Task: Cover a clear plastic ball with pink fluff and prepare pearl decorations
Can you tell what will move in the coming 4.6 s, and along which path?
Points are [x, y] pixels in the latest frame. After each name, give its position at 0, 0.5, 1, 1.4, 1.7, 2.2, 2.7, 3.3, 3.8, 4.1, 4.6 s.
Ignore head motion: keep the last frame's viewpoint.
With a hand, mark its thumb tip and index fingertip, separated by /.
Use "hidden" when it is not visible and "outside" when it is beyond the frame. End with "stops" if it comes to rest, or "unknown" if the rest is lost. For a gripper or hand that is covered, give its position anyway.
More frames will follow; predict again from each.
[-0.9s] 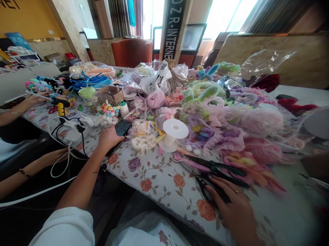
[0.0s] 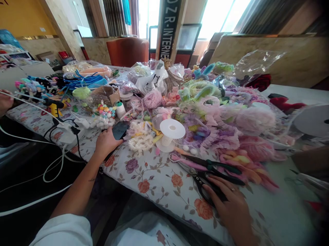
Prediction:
black smartphone: [118, 132] [116, 134] [113, 137] stops
green-handled pliers: [210, 165] [210, 165] [210, 165] [210, 165] [210, 165] [210, 165] [210, 165] [209, 165] [243, 167] [246, 175] [241, 174]
black scissors: [201, 181] [201, 181] [201, 181] [201, 181] [205, 185] [227, 199] [257, 204] stops
thin pearl strand: [175, 158] [175, 158] [175, 158] [175, 158] [175, 158] [175, 158] [175, 158] [175, 158] [188, 158] [189, 158] [193, 160]
right hand: [206, 185]/[208, 178] [208, 184]/[207, 178] [207, 185]/[207, 178] [206, 186]/[205, 177] [208, 187]/[204, 177] [224, 197]/[217, 185] [232, 177]/[217, 164] [224, 176]/[216, 166] [238, 178]/[232, 170] [250, 185]/[241, 180] [245, 181]/[231, 175]

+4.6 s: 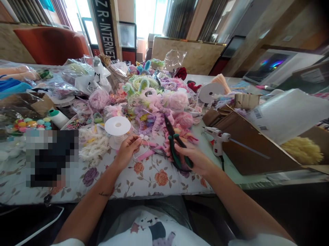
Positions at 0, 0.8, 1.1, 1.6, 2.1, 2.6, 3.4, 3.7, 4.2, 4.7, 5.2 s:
green-handled pliers: [173, 140] [164, 160] stops
right hand: [173, 144]/[168, 143] [163, 167]/[172, 172] [163, 167]/[170, 173] [163, 167]/[168, 172] [163, 166]/[169, 170] [162, 166]/[168, 169] unknown

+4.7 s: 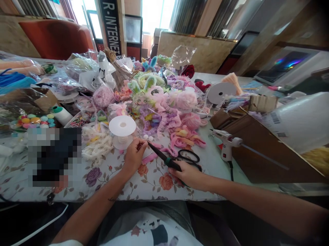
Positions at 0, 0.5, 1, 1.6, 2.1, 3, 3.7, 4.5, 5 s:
right hand: [168, 170]/[174, 174] [168, 168]/[174, 178] [168, 172]/[175, 182] [167, 172]/[176, 178] [169, 171]/[174, 179] [169, 173]/[176, 179] [169, 173]/[177, 180] [169, 172]/[177, 178] [170, 172]/[174, 174]

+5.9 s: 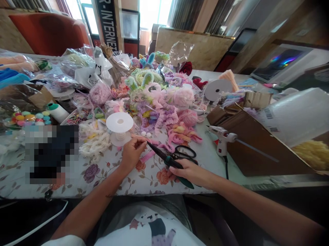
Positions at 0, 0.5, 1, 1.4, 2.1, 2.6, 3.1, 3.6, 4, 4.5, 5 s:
green-handled pliers: [169, 161] [169, 159] [169, 160] [168, 160] [157, 136] [157, 137] [166, 144] [167, 149] [166, 151] [167, 157] [165, 161]
thin pearl strand: [146, 141] [146, 141] [146, 140] [145, 140] [153, 127] hidden hidden hidden hidden [144, 140] [142, 138]
left hand: [146, 142]/[146, 142] [146, 142]/[146, 142] [146, 142]/[146, 141] [144, 144]/[144, 142] [157, 149]/[156, 142] [153, 148]/[152, 153] [143, 141]/[136, 153] [133, 144]/[131, 145] [145, 137]/[143, 139] [146, 139]/[143, 140] [143, 138]/[142, 138]
right hand: [167, 167]/[171, 175] [170, 165]/[174, 170] [173, 169]/[173, 172] [169, 167]/[169, 170] [154, 141]/[153, 143] [156, 144]/[156, 147] [169, 150]/[160, 150] [167, 164]/[161, 152] [166, 164]/[162, 158] [168, 167]/[165, 167] [166, 169]/[167, 173]

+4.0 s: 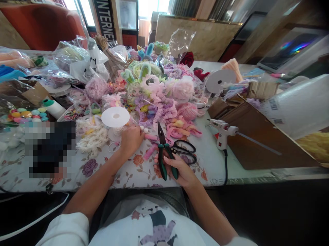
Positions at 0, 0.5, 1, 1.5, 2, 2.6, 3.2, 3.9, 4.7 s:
green-handled pliers: [163, 146] [164, 151] [163, 155] [161, 156] stops
left hand: [143, 132]/[141, 134] [143, 133]/[140, 135] [140, 132]/[140, 133] [138, 134]/[139, 135] stops
right hand: [164, 158]/[160, 152] [165, 160]/[162, 161] [163, 163]/[165, 167] [161, 163]/[161, 165] [160, 161]/[160, 164] [163, 161]/[157, 153] [162, 161]/[159, 157] [164, 163]/[160, 160] [159, 162]/[164, 166]

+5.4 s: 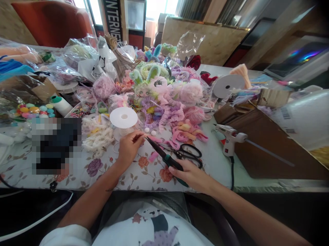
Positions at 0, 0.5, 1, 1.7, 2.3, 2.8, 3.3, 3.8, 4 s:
right hand: [168, 167]/[173, 175] [166, 165]/[172, 171] [166, 166]/[173, 172] [168, 167]/[172, 168] [163, 164]/[169, 168] [168, 166]/[174, 173] stops

